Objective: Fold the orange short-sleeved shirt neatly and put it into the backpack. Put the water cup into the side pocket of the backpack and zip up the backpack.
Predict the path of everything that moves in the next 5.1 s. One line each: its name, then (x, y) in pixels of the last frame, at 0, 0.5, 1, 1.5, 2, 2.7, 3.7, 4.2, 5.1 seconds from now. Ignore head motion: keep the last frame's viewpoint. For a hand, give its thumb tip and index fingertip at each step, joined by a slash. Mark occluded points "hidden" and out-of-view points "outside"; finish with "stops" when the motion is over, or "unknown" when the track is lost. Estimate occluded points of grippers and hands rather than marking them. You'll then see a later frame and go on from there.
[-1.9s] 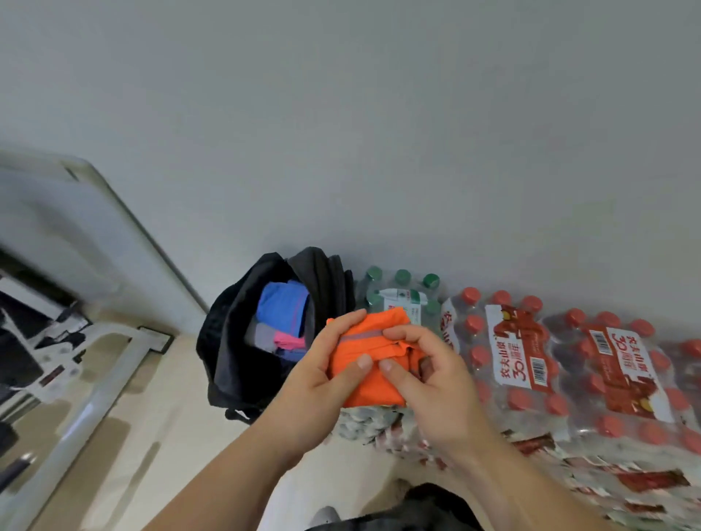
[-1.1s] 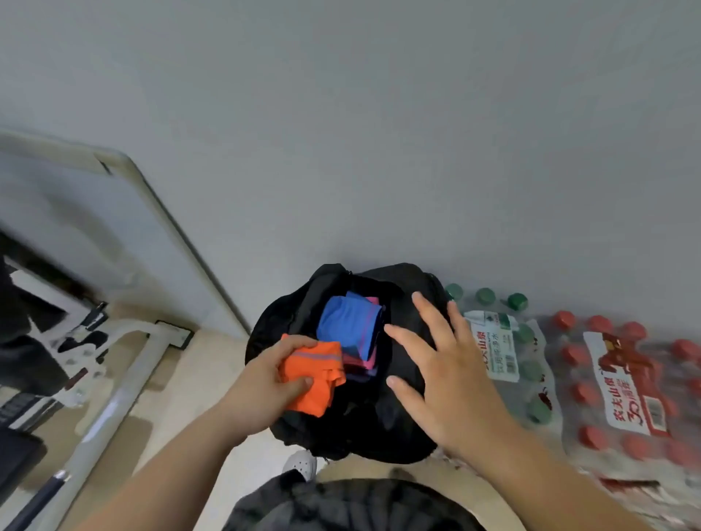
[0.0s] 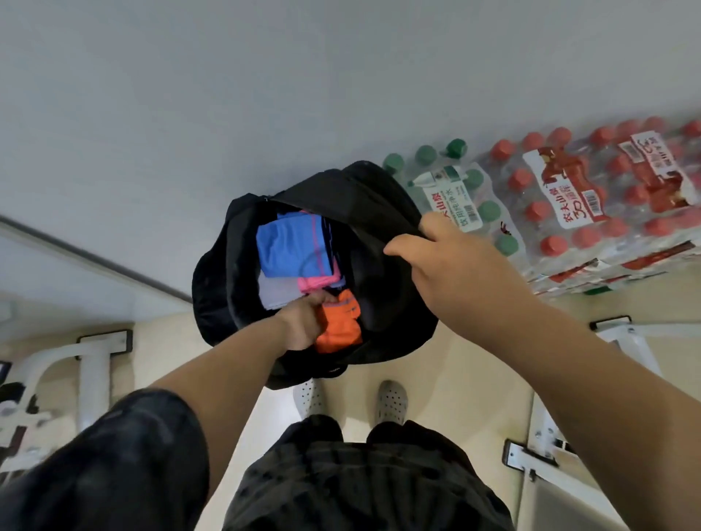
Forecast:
orange short-sleeved shirt: (340, 322) (339, 313) (330, 326) (347, 349) (313, 329) (313, 381) outside outside (624, 153)
black backpack: (318, 274) (322, 272) (314, 280) (319, 293) (316, 281) (296, 320) (614, 253) (547, 156) (471, 174)
left hand: (332, 312)/(330, 317) (332, 332)/(343, 318) (294, 330)/(307, 300) (365, 203)/(380, 174) (327, 218)/(356, 165) (237, 170)/(237, 150) unknown
right hand: (418, 260)/(394, 251) (413, 276)/(396, 239) (425, 309)/(443, 242) (397, 344)/(418, 286) (398, 338)/(423, 315) (412, 312)/(422, 268) unknown

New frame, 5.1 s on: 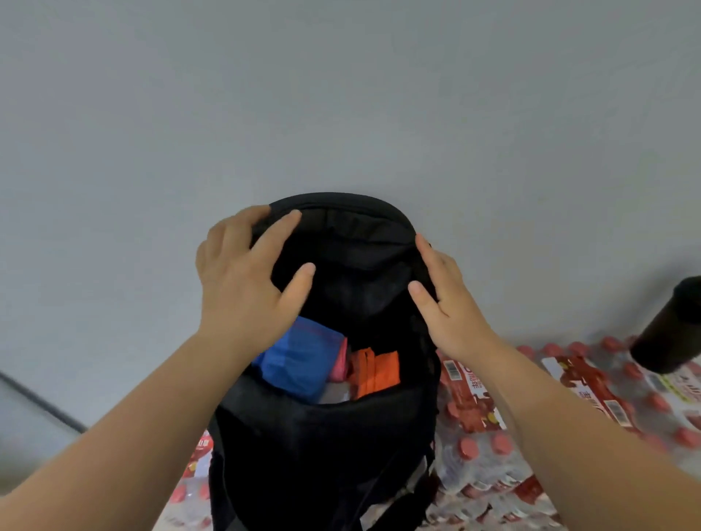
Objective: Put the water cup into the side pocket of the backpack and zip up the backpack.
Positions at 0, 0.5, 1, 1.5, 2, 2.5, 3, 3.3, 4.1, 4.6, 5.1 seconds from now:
black backpack: (329, 372) (306, 333) (306, 333) (306, 333) (306, 333) (306, 333) (255, 359) (258, 358) (279, 374) (278, 377) (284, 374)
black water cup with orange cap: (673, 328) (673, 328) (673, 328) (691, 320) (602, 305) (446, 280) (430, 282) (420, 280) (422, 301) (413, 306) (412, 297)
left hand: (305, 265)/(290, 218) (522, 326)/(517, 295) (689, 325)/(681, 276) (700, 323)/outside (642, 315)/(670, 251) (475, 293)/(475, 222) (458, 296)/(448, 223) (454, 287)/(429, 222) (453, 305)/(432, 258) (445, 313)/(422, 276) (443, 305)/(417, 269)
right hand: (414, 283)/(418, 237) (534, 304)/(528, 275) outside outside (670, 282)/(668, 243) (452, 361)/(441, 352) (428, 373)/(440, 382) (450, 352)/(460, 351) (458, 340)/(458, 345) (455, 344)/(456, 340) (441, 322)/(440, 323)

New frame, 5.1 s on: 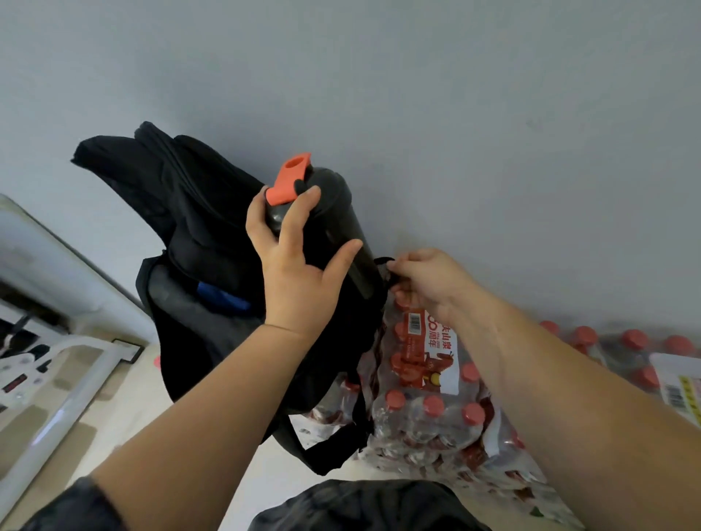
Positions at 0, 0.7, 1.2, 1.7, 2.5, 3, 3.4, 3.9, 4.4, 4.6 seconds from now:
black backpack: (246, 290) (255, 289) (257, 297) (259, 301) (266, 300) (268, 301) (237, 308) (160, 299) (208, 299) (216, 298)
black water cup with orange cap: (329, 230) (352, 225) (330, 231) (358, 236) (371, 259) (374, 264) (356, 259) stops
left hand: (355, 244)/(316, 195) (357, 257)/(356, 195) (343, 230)/(310, 177) (367, 266)/(361, 218) (361, 280)/(380, 253) (363, 278)/(385, 254) (311, 234)/(336, 216) (82, 205)/(80, 209) (163, 268)/(166, 269) (161, 269)/(159, 270)
right hand: (387, 268)/(387, 269) (391, 266)/(391, 269) (389, 264)/(388, 267) (392, 261)/(391, 266) (400, 262)/(397, 268) (403, 267)/(399, 272) (384, 216)/(387, 212) (103, 198)/(104, 164) (103, 247)/(101, 238) (125, 265)/(135, 252)

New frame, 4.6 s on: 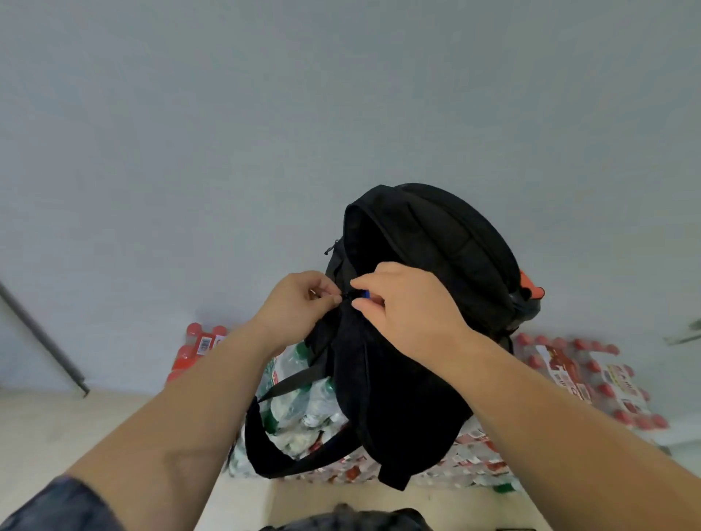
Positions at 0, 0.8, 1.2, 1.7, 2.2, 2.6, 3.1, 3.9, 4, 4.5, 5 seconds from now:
black backpack: (418, 328) (418, 329) (417, 329) (417, 330) (422, 335) (425, 335) (425, 333) (452, 329) (452, 332) (457, 329) (426, 310)
left hand: (336, 299)/(338, 300) (342, 316)/(351, 297) (330, 314)/(349, 305) (345, 306)/(352, 293) (358, 302)/(359, 303) (369, 305)/(385, 283) (369, 290)/(367, 291) (441, 286)/(431, 285) (435, 284)/(422, 286) (495, 280)/(487, 256) (417, 323)/(408, 323)
right hand: (356, 298)/(353, 283) (360, 298)/(360, 288) (333, 301)/(343, 287) (361, 295)/(365, 306) (384, 293)/(386, 316) (403, 295)/(398, 314) (405, 292)/(400, 319) (466, 272)/(458, 293) (475, 276)/(471, 296) (535, 293)/(528, 303) (532, 315)/(533, 328)

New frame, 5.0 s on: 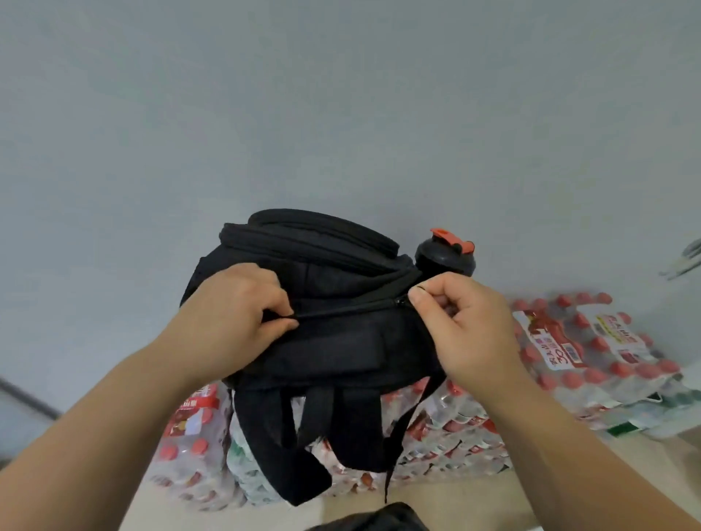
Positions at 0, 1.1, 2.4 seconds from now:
black backpack: (323, 307) (414, 311) (378, 340)
left hand: (295, 324)/(286, 326) (483, 305)/(450, 287) (485, 330)/(461, 325)
right hand: (416, 288)/(414, 303) (476, 277)/(474, 286) (462, 293)/(455, 304)

